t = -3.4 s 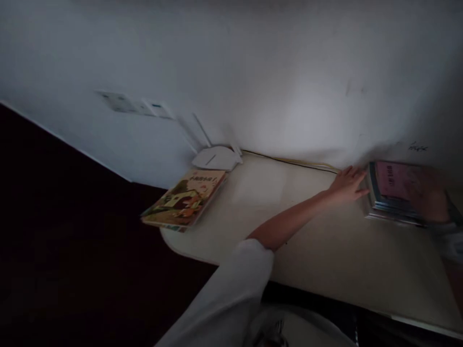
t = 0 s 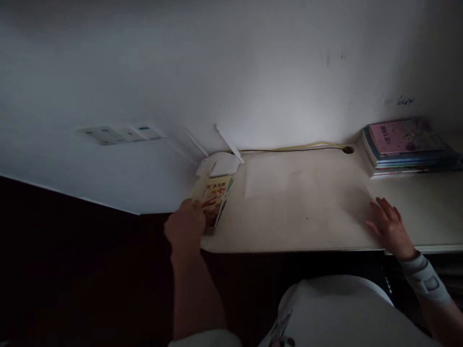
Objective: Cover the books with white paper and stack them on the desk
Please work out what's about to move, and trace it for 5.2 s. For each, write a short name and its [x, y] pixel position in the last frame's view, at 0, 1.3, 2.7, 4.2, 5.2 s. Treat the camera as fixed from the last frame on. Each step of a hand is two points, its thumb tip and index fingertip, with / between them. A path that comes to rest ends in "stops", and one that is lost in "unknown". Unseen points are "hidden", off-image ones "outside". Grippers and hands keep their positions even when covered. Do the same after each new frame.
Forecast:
orange picture book with house cover: [199, 196] [340, 187] [320, 186] [311, 197] [313, 203]
left hand: [199, 203]/[200, 206] [323, 221]/[317, 200] [328, 190]/[316, 163] [326, 213]/[342, 197] [346, 217]/[353, 207]
right hand: [369, 220]/[370, 201] [340, 176]/[337, 171] [321, 181]/[320, 166] [353, 208]/[351, 194] [361, 203]/[357, 186]

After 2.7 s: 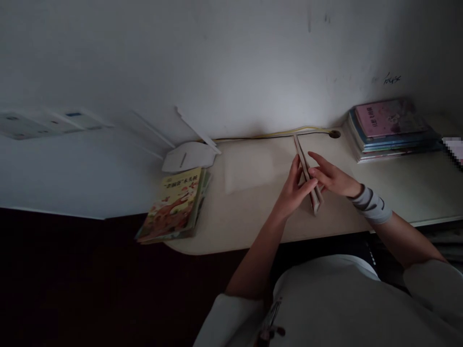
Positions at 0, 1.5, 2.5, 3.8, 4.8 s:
orange picture book with house cover: [307, 174] [299, 185] [302, 191] [305, 190] [312, 190]
left hand: [316, 180]/[302, 151] [314, 202]/[330, 185] [334, 205]/[341, 193] [272, 187]/[266, 174] [282, 192]/[274, 180]
right hand: [308, 171]/[306, 154] [341, 195]/[338, 180] [348, 189]/[344, 172] [305, 200]/[299, 181] [317, 192]/[311, 176]

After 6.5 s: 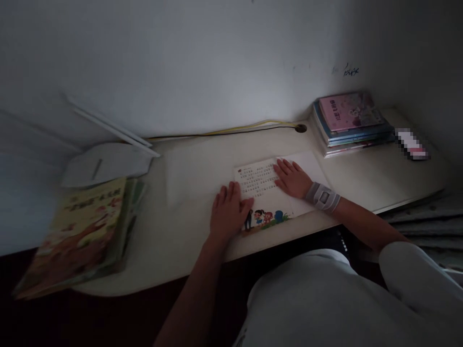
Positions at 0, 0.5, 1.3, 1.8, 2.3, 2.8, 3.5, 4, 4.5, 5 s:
orange picture book with house cover: [279, 191] [284, 188] [277, 188] [309, 175] [307, 180] [307, 179] [294, 185] [295, 186] [293, 185] [292, 186]
left hand: [249, 199]/[236, 185] [249, 198]/[240, 186] [232, 172]/[247, 174] [321, 197]/[312, 172] [322, 207]/[311, 181] [321, 206]/[311, 180] [270, 204]/[253, 186] [270, 207]/[253, 187] [274, 209]/[256, 187] [270, 209]/[254, 187]
right hand: [275, 181]/[275, 166] [283, 179]/[279, 166] [283, 177]/[280, 166] [316, 160]/[312, 152] [318, 175]/[318, 162] [322, 174]/[323, 158] [262, 203]/[256, 179] [254, 207]/[257, 186] [262, 212]/[259, 189] [269, 212]/[266, 191]

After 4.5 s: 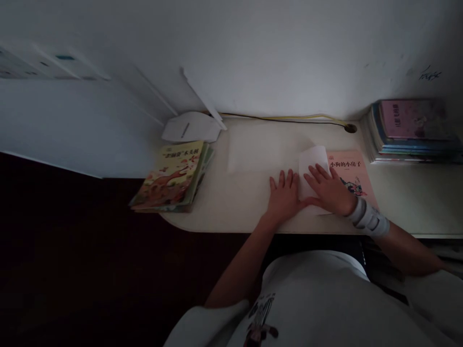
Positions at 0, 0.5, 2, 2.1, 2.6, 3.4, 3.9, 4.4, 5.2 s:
orange picture book with house cover: [335, 181] [333, 181] [333, 179] [333, 179] [330, 178] [328, 179] [326, 179] [325, 184] [325, 183]
left hand: [312, 198]/[298, 174] [307, 198]/[296, 174] [303, 198]/[297, 174] [302, 199]/[297, 174] [299, 199]/[299, 175] unknown
right hand: [302, 197]/[302, 176] [308, 200]/[308, 180] [305, 208]/[303, 192] [307, 207]/[304, 192] [320, 227]/[303, 210] [316, 228]/[298, 211] [297, 213]/[293, 213] [291, 215]/[282, 220] [304, 175]/[305, 155]

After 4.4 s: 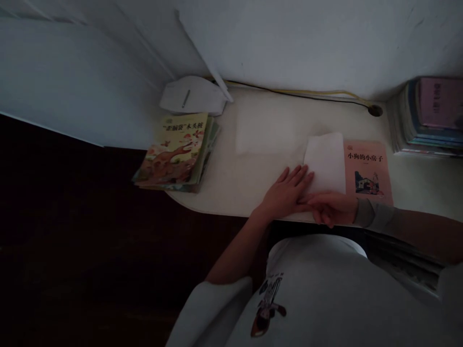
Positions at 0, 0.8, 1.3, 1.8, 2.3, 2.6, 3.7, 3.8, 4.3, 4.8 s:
orange picture book with house cover: [344, 173] [343, 173] [343, 177] [340, 176] [338, 175] [338, 176] [366, 176] [364, 178] [362, 177] [358, 170]
clear plastic book cover sheet: hidden hidden hidden hidden hidden hidden [380, 182] [379, 185] [365, 176] [369, 156]
left hand: [314, 208]/[312, 175] [312, 206]/[310, 172] [309, 204]/[304, 168] [353, 197]/[341, 172] [343, 197]/[335, 173] [285, 165]/[274, 146] [402, 181]/[399, 154] [396, 170]/[399, 144] [340, 155]/[329, 157] [332, 160]/[327, 161]
right hand: [306, 204]/[295, 207] [320, 162]/[322, 139] [317, 165]/[319, 143] [332, 148]/[326, 135] [324, 157]/[322, 144] [327, 153]/[327, 137] [432, 158]/[447, 128] [416, 177]/[410, 153] [405, 185]/[421, 159] [413, 162]/[395, 161]

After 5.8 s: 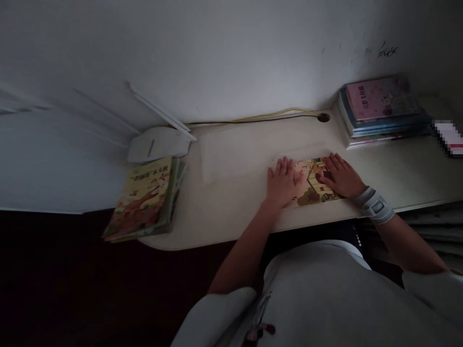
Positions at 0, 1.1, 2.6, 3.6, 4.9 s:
clear plastic book cover sheet: [311, 173] [309, 174] [309, 183] stops
left hand: [301, 176]/[291, 161] [272, 165]/[273, 167] [314, 195]/[308, 173] [270, 170]/[269, 165] [276, 169]/[276, 169]
right hand: [321, 178]/[327, 158] [332, 152]/[332, 151] [304, 196]/[304, 169] [332, 162]/[331, 151] [332, 154]/[334, 163]

